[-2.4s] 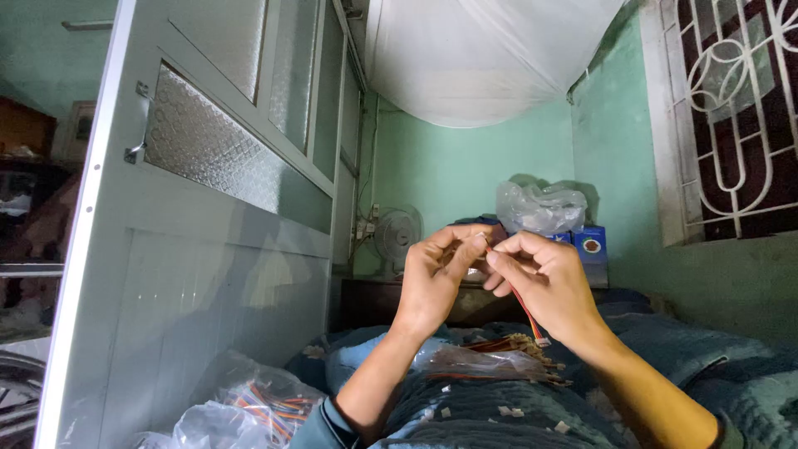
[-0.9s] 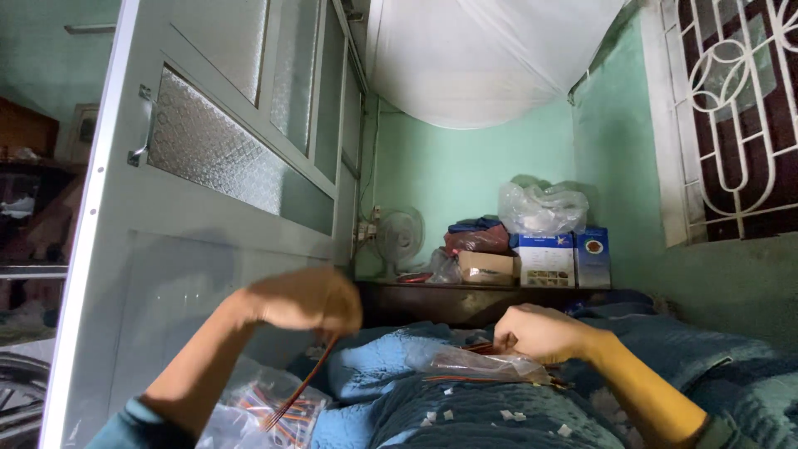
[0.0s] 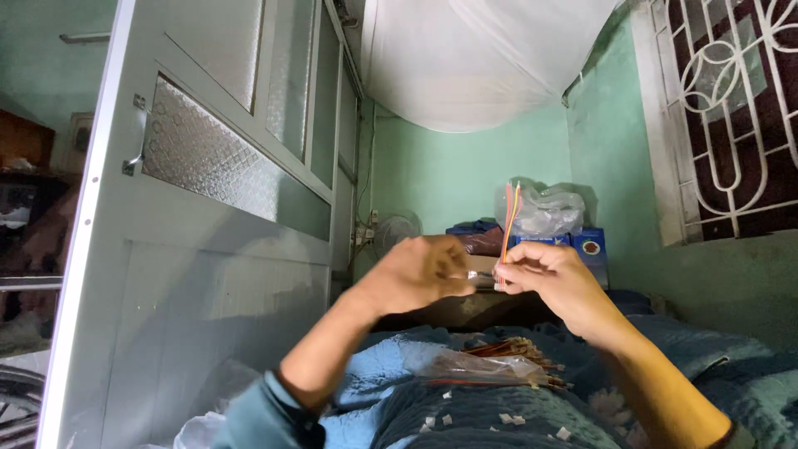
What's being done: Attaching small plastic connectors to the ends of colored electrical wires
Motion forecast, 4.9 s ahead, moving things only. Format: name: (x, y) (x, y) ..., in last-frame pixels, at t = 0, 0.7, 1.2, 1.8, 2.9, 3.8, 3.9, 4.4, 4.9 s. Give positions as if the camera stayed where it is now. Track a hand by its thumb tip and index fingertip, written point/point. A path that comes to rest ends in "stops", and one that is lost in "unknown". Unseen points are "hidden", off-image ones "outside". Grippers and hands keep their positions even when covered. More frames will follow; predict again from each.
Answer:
red, orange and yellow wire set: (507, 231) (515, 222) (511, 234) (514, 292) (503, 253) (503, 262) stops
left hand: (471, 291)/(464, 271) (495, 265)/(488, 265) (502, 290)/(497, 287) (488, 274)/(484, 261) (494, 249)/(496, 256) (502, 423)/(519, 428) (496, 421)/(515, 425) (487, 421)/(494, 422) (480, 267)/(487, 263)
right hand: (496, 271)/(497, 273) (491, 260)/(498, 262) (500, 253)/(500, 250) (503, 261)/(509, 270) (499, 265)/(499, 266) (508, 269)/(513, 282) stops

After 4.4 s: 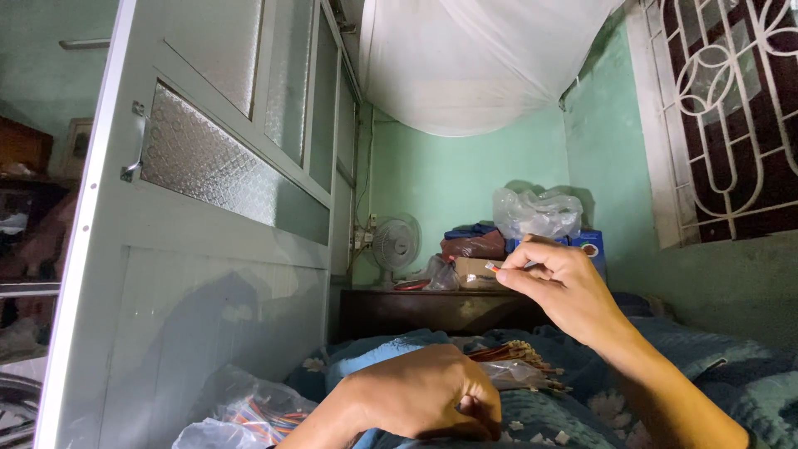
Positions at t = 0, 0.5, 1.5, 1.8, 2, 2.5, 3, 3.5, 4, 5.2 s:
red, orange and yellow wire set: (497, 269) (499, 265) (499, 261) (498, 261) (497, 261) (494, 262) (491, 265) (492, 265) (492, 264) (483, 260)
small white plastic connector: hidden (476, 279) (480, 259) (481, 256) (478, 254) (479, 255) (482, 259) (483, 261) (484, 261) (478, 257)
left hand: (481, 428)/(488, 429) (473, 272)/(480, 268) (477, 257)/(478, 253) (477, 255)/(481, 247) (474, 254)/(475, 245) (472, 250)/(477, 249) (476, 252)/(484, 250) (480, 255)/(483, 250) (475, 267)/(484, 257) (476, 248)/(480, 260)
right hand: (503, 278)/(508, 288) (505, 276)/(509, 283) (502, 269)/(504, 275) (499, 269)/(504, 273) (499, 268)/(503, 272) (500, 274)/(502, 278) (499, 275)/(502, 280) (501, 274)/(504, 281) (502, 273)/(499, 280) (485, 265)/(483, 276)

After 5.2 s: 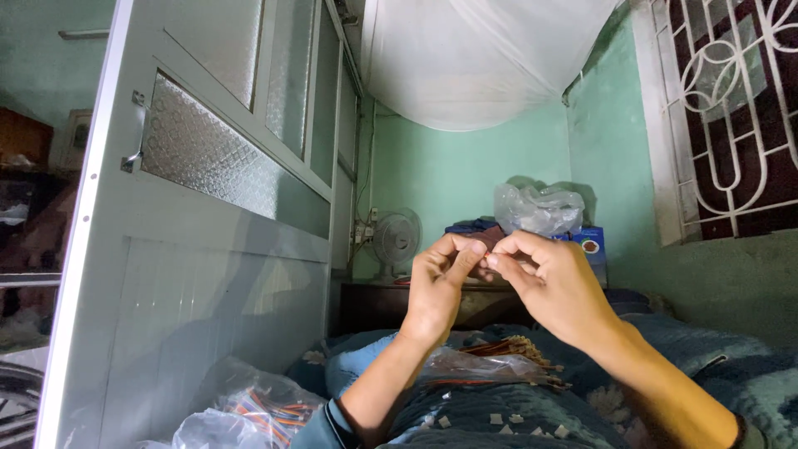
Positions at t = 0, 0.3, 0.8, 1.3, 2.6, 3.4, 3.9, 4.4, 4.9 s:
red, orange and yellow wire set: (489, 254) (494, 256) (486, 260) (279, 314) hidden hidden hidden hidden hidden
red, orange and yellow wire set: hidden hidden hidden hidden (494, 332) (492, 316) (506, 267) (524, 179) (543, 205)
left hand: (482, 242)/(486, 255) (481, 241)/(487, 250) (480, 251)/(484, 258) (361, 282)/(351, 309) (487, 350)/(468, 353) (474, 342)/(465, 341) (472, 357)/(468, 354) (522, 222)/(523, 215) (526, 274)/(513, 251)
right hand: (491, 260)/(489, 271) (491, 268)/(493, 268) (484, 269)/(484, 271) (503, 353)/(512, 356) (506, 320)/(510, 325) (512, 307)/(511, 311) (550, 263)/(543, 258) (524, 225)/(528, 225) (523, 226)/(528, 234)

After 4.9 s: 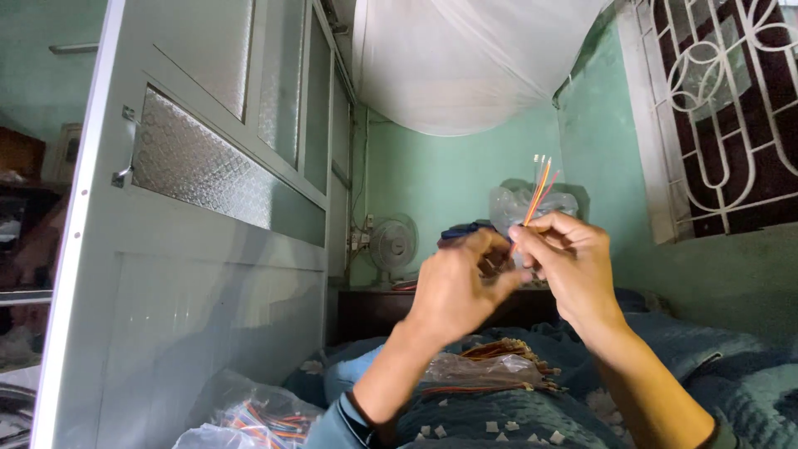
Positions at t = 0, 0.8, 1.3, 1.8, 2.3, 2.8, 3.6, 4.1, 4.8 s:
red, orange and yellow wire set: (532, 208) (519, 237) (513, 289) (515, 307) (534, 301) (502, 264) stops
left hand: (518, 277)/(505, 254) (509, 292)/(507, 295) (489, 277)/(488, 267) (506, 268)/(501, 260) (498, 258)/(496, 261) (509, 448)/outside (478, 440)/(504, 445) (483, 407)/(503, 395) (527, 427)/(545, 430)
right hand: (514, 229)/(519, 237) (510, 247)/(514, 253) (506, 258)/(514, 265) (496, 284)/(511, 287) (499, 274)/(499, 280) (507, 274)/(508, 281) stops

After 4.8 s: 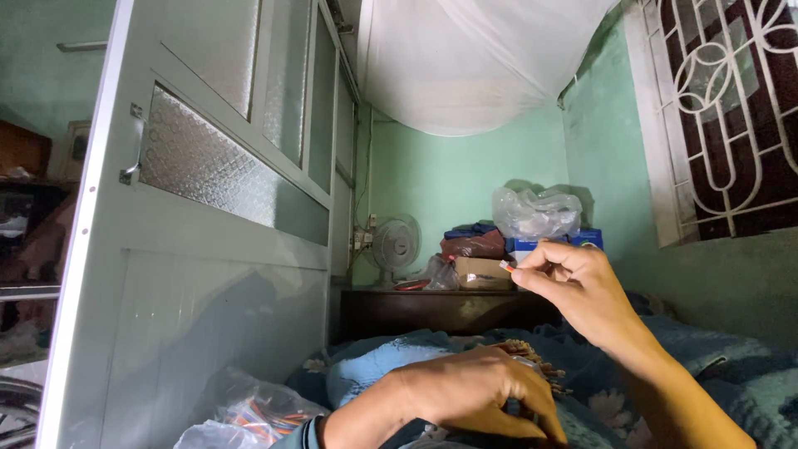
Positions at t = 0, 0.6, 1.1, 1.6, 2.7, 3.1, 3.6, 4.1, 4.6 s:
left hand: (535, 436)/(554, 439) (528, 437)/(552, 445) (522, 409)/(532, 407) (472, 264)/(475, 254) (478, 263)/(488, 255) stops
right hand: (518, 277)/(518, 286) (519, 279)/(521, 287) (518, 279)/(521, 287) (511, 278)/(515, 283) (509, 280)/(507, 283) (505, 281)/(508, 285) (502, 281)/(506, 285) (509, 282)/(509, 288) (509, 271)/(506, 280)

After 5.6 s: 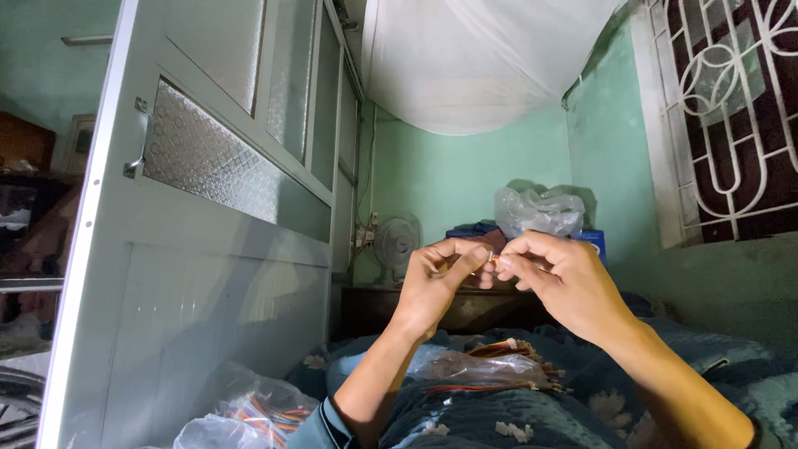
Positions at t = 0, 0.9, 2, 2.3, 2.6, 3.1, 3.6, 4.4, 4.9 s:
red, orange and yellow wire set: (497, 258) (528, 302) (533, 299) (533, 296) (497, 260) (372, 328) hidden hidden hidden
red, orange and yellow wire set: hidden hidden hidden hidden hidden (487, 342) (488, 344) (502, 305) (501, 262)
left hand: (485, 254)/(492, 252) (496, 256)/(495, 250) (491, 261)/(500, 247) (496, 263)/(503, 247) (490, 256)/(493, 240) (402, 263)/(396, 282) (300, 443)/outside (478, 353)/(475, 354) (498, 330)/(474, 286)
right hand: (506, 262)/(499, 267) (506, 266)/(501, 271) (502, 275)/(510, 277) (507, 272)/(509, 276) (504, 273)/(502, 280) (495, 335)/(505, 338) (515, 341)/(519, 351) (547, 289)/(543, 296) (542, 271)/(540, 271)

